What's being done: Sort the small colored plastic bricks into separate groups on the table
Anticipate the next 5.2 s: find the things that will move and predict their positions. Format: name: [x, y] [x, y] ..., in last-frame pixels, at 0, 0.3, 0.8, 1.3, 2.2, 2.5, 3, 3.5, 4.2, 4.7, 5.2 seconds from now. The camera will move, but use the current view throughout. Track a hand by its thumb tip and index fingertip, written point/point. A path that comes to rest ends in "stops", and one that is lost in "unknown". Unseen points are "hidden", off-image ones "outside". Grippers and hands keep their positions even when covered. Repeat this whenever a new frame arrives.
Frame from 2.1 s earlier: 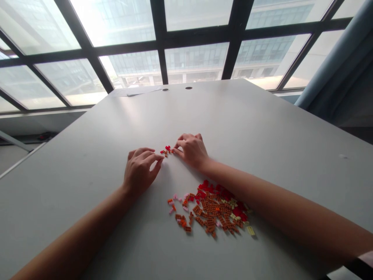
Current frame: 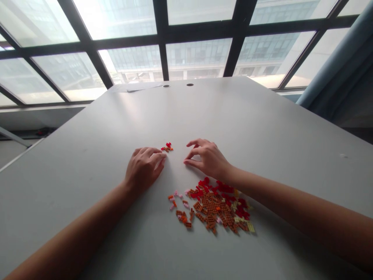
small orange brick: [184, 163] [180, 151] [174, 149] stops
small brown brick: hidden hidden hidden hidden hidden hidden [185, 217] [184, 214] [162, 158] [169, 159] hidden
left hand: [163, 158]/[165, 157] [163, 159]/[165, 157] [164, 159]/[166, 158] [184, 190]/[186, 189] [179, 190]/[182, 191] [175, 195]/[174, 195] [182, 215]/[187, 219] [183, 212]/[186, 217] [162, 157]/[161, 158] [169, 159]/[167, 158] [185, 227]/[186, 227]
right hand: [186, 162]/[188, 162] [181, 150]/[182, 152] [196, 160]/[189, 161] [218, 197]/[208, 197] stops

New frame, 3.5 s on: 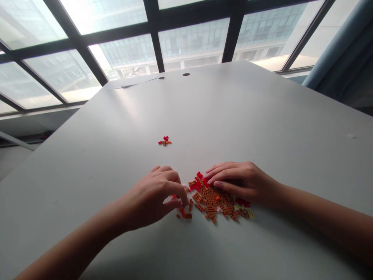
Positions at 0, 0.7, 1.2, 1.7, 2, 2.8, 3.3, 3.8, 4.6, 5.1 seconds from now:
small brown brick: [184, 205] [160, 152] [166, 152] hidden hidden hidden hidden hidden hidden hidden
small brown brick: hidden [185, 217] [185, 217] [185, 217] [187, 210] [160, 147] [163, 144] stops
left hand: [182, 203]/[185, 208] [159, 151]/[159, 152] [166, 152]/[164, 152] [184, 217]/[185, 217] [183, 205]/[185, 208] [158, 148]/[159, 152] [159, 147]/[163, 146] [183, 180]/[182, 182] [191, 202]/[194, 202] [185, 199]/[189, 201]

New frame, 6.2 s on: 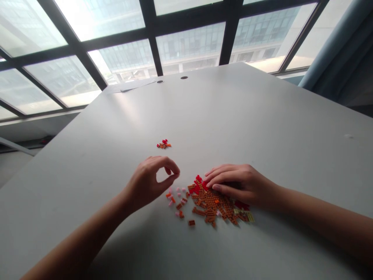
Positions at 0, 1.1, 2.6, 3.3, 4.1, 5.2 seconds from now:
tiny brown brick: [179, 175] [157, 147] [161, 149] stops
tiny brown brick: hidden hidden hidden [195, 186] [175, 158] [156, 151]
left hand: [175, 173]/[176, 175] [155, 147]/[156, 147] [157, 152]/[164, 151] [193, 185]/[195, 187] [172, 157]/[171, 159] [153, 151]/[155, 151]

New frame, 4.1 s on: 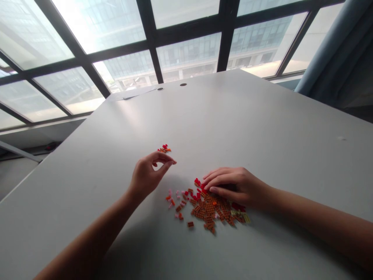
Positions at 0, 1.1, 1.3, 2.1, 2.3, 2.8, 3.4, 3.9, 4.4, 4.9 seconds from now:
tiny brown brick: [175, 163] [157, 156] stops
left hand: [172, 162]/[171, 163] [154, 156]/[156, 156] [155, 156]/[157, 158] [162, 162]/[165, 165] stops
right hand: [212, 191]/[205, 193] [215, 189]/[207, 191] [218, 186]/[208, 189] [219, 232]/[211, 229] [219, 233]/[217, 233] [213, 220]/[204, 220] [226, 232]/[228, 241] [222, 220]/[218, 227] [224, 208]/[227, 222] [218, 210]/[217, 216]

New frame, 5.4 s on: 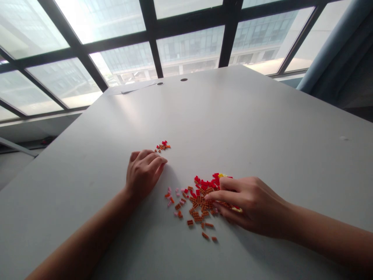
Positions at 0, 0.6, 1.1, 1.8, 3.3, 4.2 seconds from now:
tiny brown brick: hidden hidden [202, 188] [157, 154] hidden [155, 153]
left hand: [163, 160]/[165, 163] [163, 160]/[165, 164] [184, 174]/[182, 173] [155, 151]/[155, 153] [173, 165]/[174, 168] [182, 182]/[186, 181]
right hand: [217, 201]/[208, 202] [213, 197]/[209, 200] [204, 186]/[204, 190] [212, 181]/[209, 185] [217, 180]/[208, 177] [205, 177]/[198, 176]

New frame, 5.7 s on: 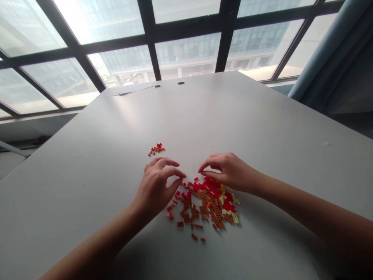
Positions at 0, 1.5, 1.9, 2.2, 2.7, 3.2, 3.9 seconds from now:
tiny brown brick: hidden hidden hidden [195, 213] [196, 204] [193, 180] [160, 155]
left hand: [178, 177]/[183, 178] [182, 179]/[185, 180] [182, 179]/[183, 181] [180, 175]/[181, 177] [180, 175]/[180, 177] [190, 181]/[191, 181] [157, 155]/[155, 158]
right hand: [203, 173]/[199, 175] [207, 174]/[199, 179] [201, 206]/[194, 208] [201, 209]/[197, 211] [202, 206]/[200, 207] [197, 182]/[194, 181] [219, 230]/[218, 230]

